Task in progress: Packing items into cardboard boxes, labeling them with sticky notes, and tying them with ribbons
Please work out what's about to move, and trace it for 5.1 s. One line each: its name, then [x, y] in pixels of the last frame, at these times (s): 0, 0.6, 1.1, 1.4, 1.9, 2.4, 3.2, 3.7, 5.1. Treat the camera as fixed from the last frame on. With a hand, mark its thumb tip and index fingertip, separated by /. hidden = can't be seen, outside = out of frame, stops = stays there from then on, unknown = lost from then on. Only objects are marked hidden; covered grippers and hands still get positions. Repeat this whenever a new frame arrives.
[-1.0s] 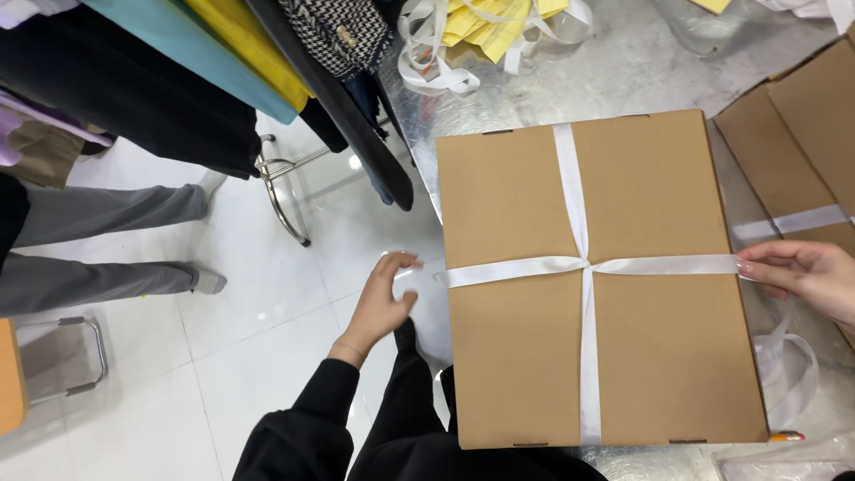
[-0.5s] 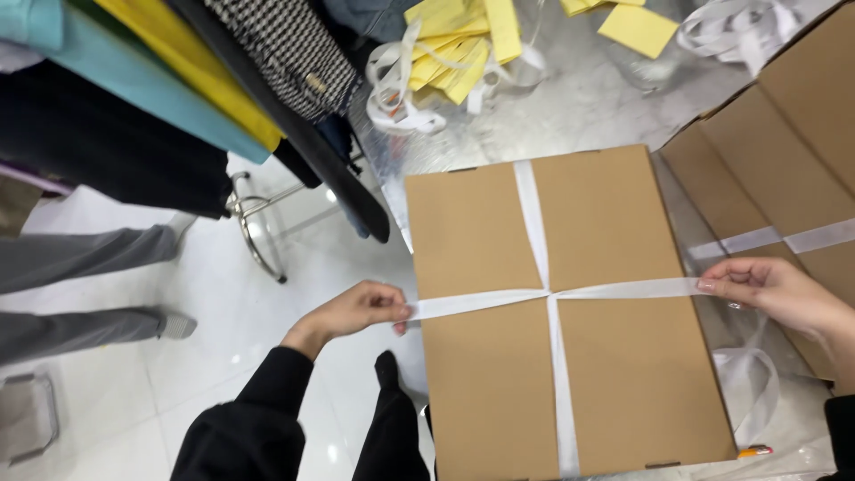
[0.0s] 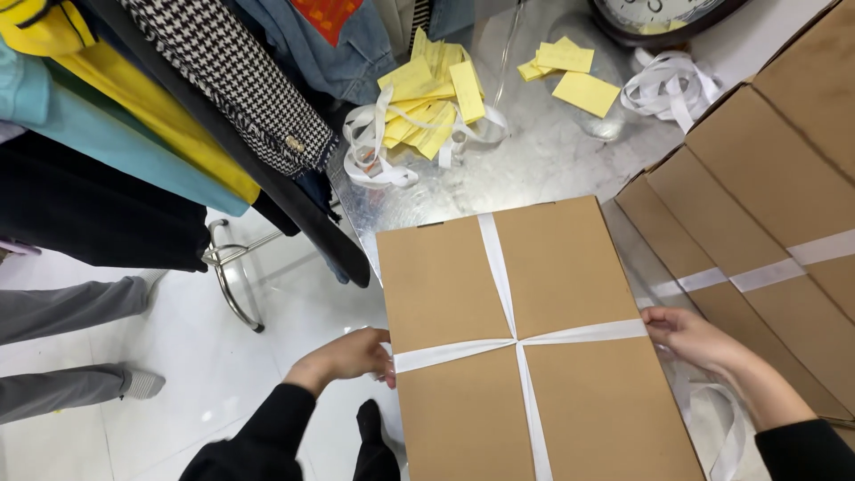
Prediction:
flat brown cardboard box: [528, 350] [527, 303] [566, 378] [527, 350] [514, 365] stops
white ribbon: [517, 342] [531, 311] [553, 329] [525, 328] [521, 335] [516, 332] [522, 342] [512, 348] [497, 297]
left hand: [381, 367]/[411, 362] [363, 291]/[388, 254] [421, 246]/[421, 249] [408, 251]/[430, 254] [429, 277]/[442, 240] [384, 280]/[387, 307] [403, 255]/[406, 260] [524, 167]/[567, 162] [449, 307]/[476, 309]
right hand: [636, 326]/[632, 337] [718, 319]/[700, 300] [738, 408]/[720, 356] [662, 441]/[645, 431] [661, 445]/[668, 424] [644, 432]/[624, 443] [702, 421]/[700, 418] [750, 363]/[791, 371] [461, 300]/[460, 299]

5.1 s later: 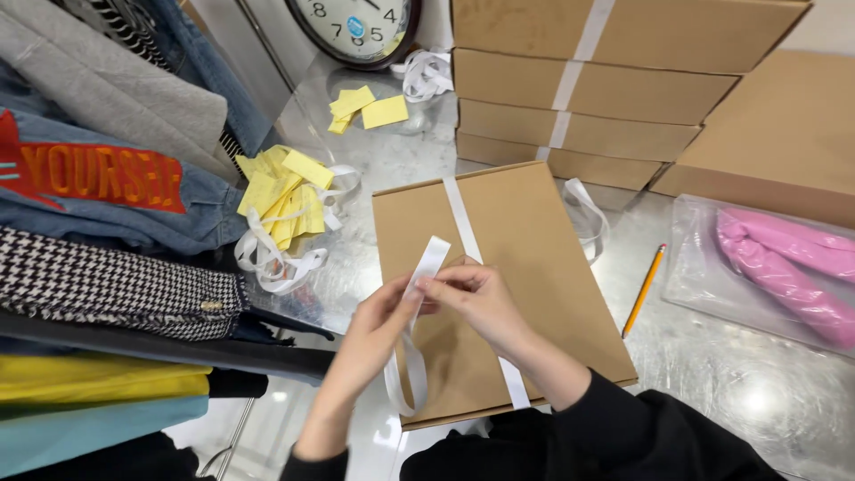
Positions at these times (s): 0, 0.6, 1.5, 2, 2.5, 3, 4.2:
flat brown cardboard box: [497, 287] [497, 287] [497, 287] [497, 287] [497, 287] [493, 303] [472, 296]
white ribbon: [448, 274] [475, 293] [472, 284] [478, 277] [473, 290] [485, 287] [485, 287]
left hand: [419, 291]/[437, 281] [443, 295]/[443, 306] [464, 288]/[462, 297] [435, 274]/[428, 295] [423, 266]/[421, 273] [439, 175]/[442, 182] [461, 195]/[467, 171]
right hand: [423, 283]/[422, 285] [530, 267]/[526, 265] [503, 272]/[499, 263] [615, 249]/[625, 249] [709, 250]/[717, 256] [665, 308]/[698, 310] [638, 372]/[641, 371]

